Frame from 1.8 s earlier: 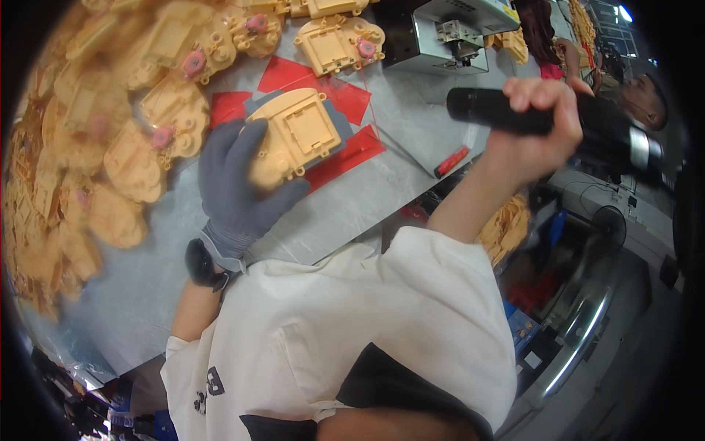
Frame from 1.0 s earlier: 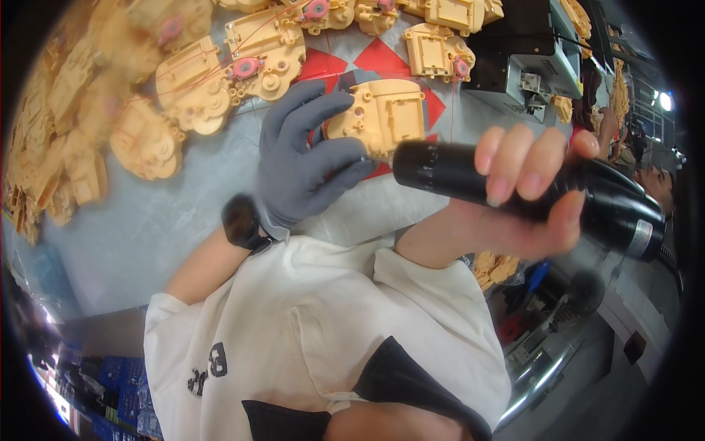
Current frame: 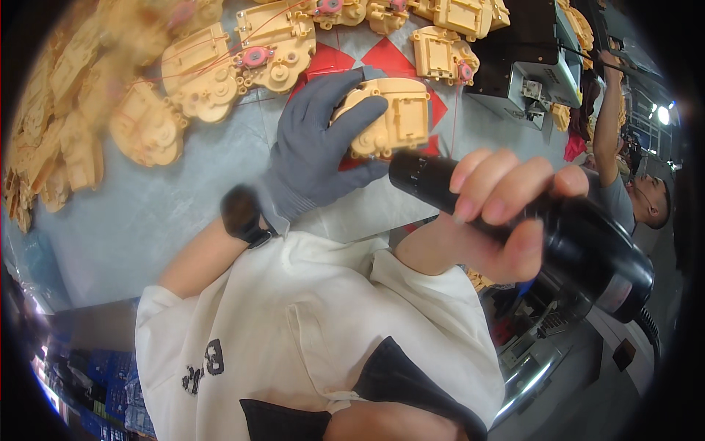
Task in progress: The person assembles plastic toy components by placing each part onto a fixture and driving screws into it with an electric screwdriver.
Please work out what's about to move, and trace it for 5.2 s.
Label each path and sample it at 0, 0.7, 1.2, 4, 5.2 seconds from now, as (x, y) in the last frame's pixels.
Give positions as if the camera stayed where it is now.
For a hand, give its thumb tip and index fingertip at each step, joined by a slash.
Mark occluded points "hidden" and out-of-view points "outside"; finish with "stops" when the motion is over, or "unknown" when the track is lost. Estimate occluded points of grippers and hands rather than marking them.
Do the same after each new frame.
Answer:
black electric screwdriver: (529, 223) (505, 230) (558, 226) (590, 213) (555, 144)
left hand: (375, 161)/(384, 103) (355, 160)/(381, 103) (363, 161)/(373, 104) (356, 152)/(357, 84) (369, 159)/(366, 83)
right hand: (529, 250)/(581, 170) (427, 228)/(524, 176) (570, 231)/(596, 198) (581, 185)/(613, 165) (524, 113)/(584, 80)

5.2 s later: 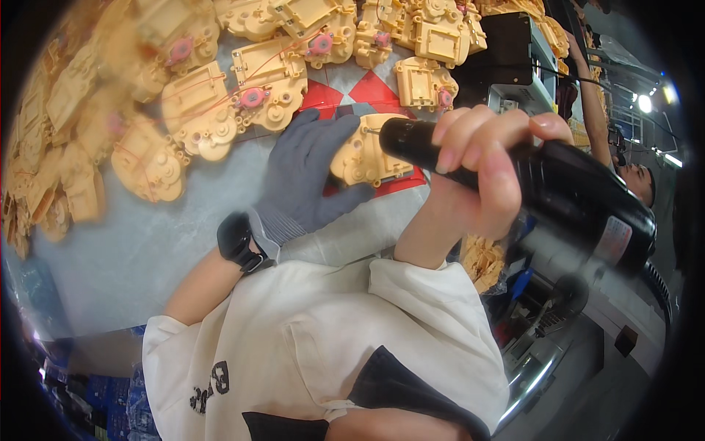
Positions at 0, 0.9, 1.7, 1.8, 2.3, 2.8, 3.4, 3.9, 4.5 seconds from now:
black electric screwdriver: (523, 176) (519, 201) (535, 174) (529, 165) (519, 146) (496, 128) (559, 209) (531, 206) (513, 227)
yellow plastic toy housing: (371, 150) (371, 148) (370, 149) (369, 148) (370, 149) (367, 150) (380, 173) hidden hidden
yellow plastic toy housing: (148, 160) (148, 160) (148, 160) (148, 160) (148, 160) (148, 160) (148, 160) (148, 160) (149, 185)
left hand: (360, 189)/(355, 120) (349, 170)/(349, 154) (359, 173)/(342, 121) (358, 176)/(342, 120) (357, 175)/(344, 121) (354, 179)/(346, 122) (350, 210)/(327, 142) (134, 326)/(130, 320) (182, 193)/(130, 182)
right hand: (495, 155)/(552, 115) (530, 228)/(585, 164) (535, 176)/(591, 120) (516, 153)/(570, 97) (494, 127)/(536, 67) (459, 120)/(500, 60) (581, 221)/(596, 193) (542, 192)/(551, 171) (519, 217)/(532, 203)

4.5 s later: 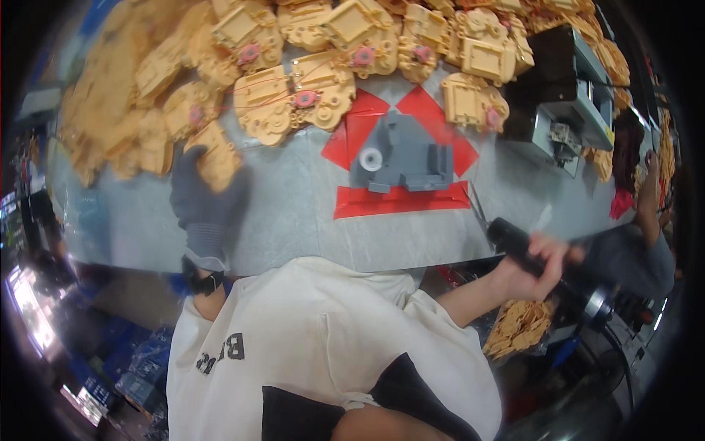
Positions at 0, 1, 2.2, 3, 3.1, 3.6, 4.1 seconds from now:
black electric screwdriver: (551, 270) (556, 286) (612, 261) (620, 261) (642, 223) (594, 279) (637, 179)
yellow plastic toy housing: (215, 155) (432, 149) (437, 160) (414, 159) stops
left hand: (241, 170)/(200, 150) (384, 175)/(435, 122) (407, 213)/(444, 143) (401, 197)/(398, 135) stops
right hand: (559, 259)/(576, 246) (562, 267)/(582, 258) (614, 235)/(636, 236) (626, 225)/(651, 221) (638, 186)/(653, 188) (598, 254)/(638, 230) (621, 146)/(634, 147)

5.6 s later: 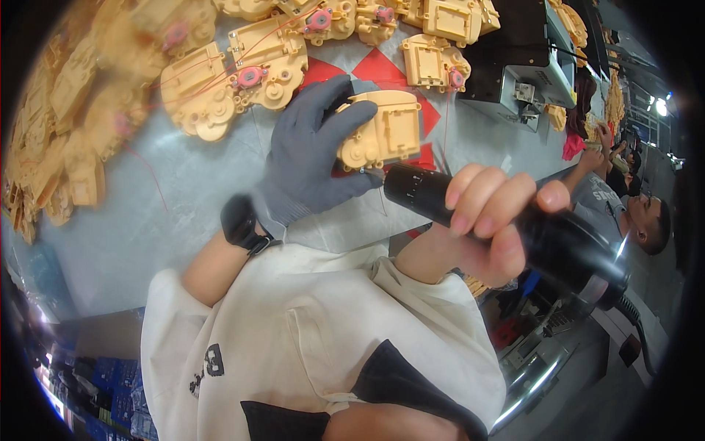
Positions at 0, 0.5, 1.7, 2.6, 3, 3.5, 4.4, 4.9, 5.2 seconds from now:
black electric screwdriver: (512, 223) (510, 210) (508, 237) (494, 231) (464, 232) (465, 235) (576, 223) (566, 202) (547, 190)
right hand: (507, 243)/(565, 190) (503, 215)/(556, 168) (472, 245)/(558, 189) (419, 224)/(502, 175) (395, 248)/(480, 193) (390, 245)/(467, 199) (568, 205)/(605, 176) (570, 185)/(597, 170) (534, 162)/(556, 165)

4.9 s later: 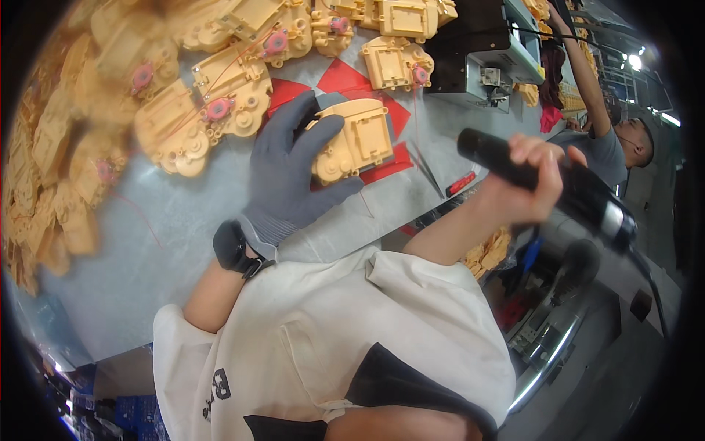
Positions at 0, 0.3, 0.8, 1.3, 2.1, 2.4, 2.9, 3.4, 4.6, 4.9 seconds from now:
black electric screwdriver: (545, 179) (526, 169) (525, 225) (505, 196) (502, 191) (527, 204) (523, 193) (519, 201) (550, 237) (543, 248)
metal tweezers: (427, 170) (427, 170) (427, 170) (427, 170) (427, 170) (427, 170) hidden hidden hidden (456, 196)
left hand: (352, 180)/(338, 118) (354, 179)/(341, 117) (355, 183)/(348, 129) (335, 180)/(346, 156) (339, 176)/(351, 151) (360, 182)/(347, 118) (356, 178)/(343, 114) (354, 180)/(337, 113) (412, 179)/(416, 174) (423, 196)/(426, 191)
right hand: (546, 163)/(573, 142) (509, 143)/(532, 142) (531, 253)/(592, 201) (518, 211)/(563, 140) (517, 213)/(556, 143) (544, 221)/(590, 165) (507, 189)/(553, 135) (466, 192)/(515, 153) (557, 236)/(573, 223) (555, 251)/(571, 236)

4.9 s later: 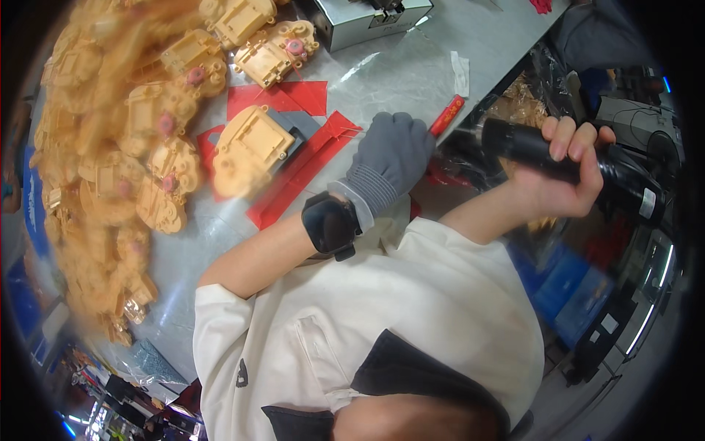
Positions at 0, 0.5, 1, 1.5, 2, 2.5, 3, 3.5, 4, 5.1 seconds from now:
black electric screwdriver: (573, 163) (563, 152) (557, 149) (550, 145) outside outside (184, 141) (151, 122) (168, 99) (475, 141)
yellow plastic toy housing: (249, 152) (249, 152) (249, 152) (249, 152) (258, 147) (259, 146) (254, 150) (255, 153) (262, 158) (261, 149)
metal tweezers: (444, 137) (434, 148) (437, 147) (431, 147) (359, 142) stops
left hand: (408, 153)/(411, 146) (400, 155)/(405, 142) (403, 161)/(409, 147) (399, 166)/(409, 150) (285, 175)/(239, 132) (281, 170)/(228, 138) (290, 173)/(217, 144) (294, 175)/(221, 148) (288, 177)/(228, 137) (284, 181)/(234, 147)
right hand: (592, 160)/(608, 126) (583, 151)/(599, 113) unknown

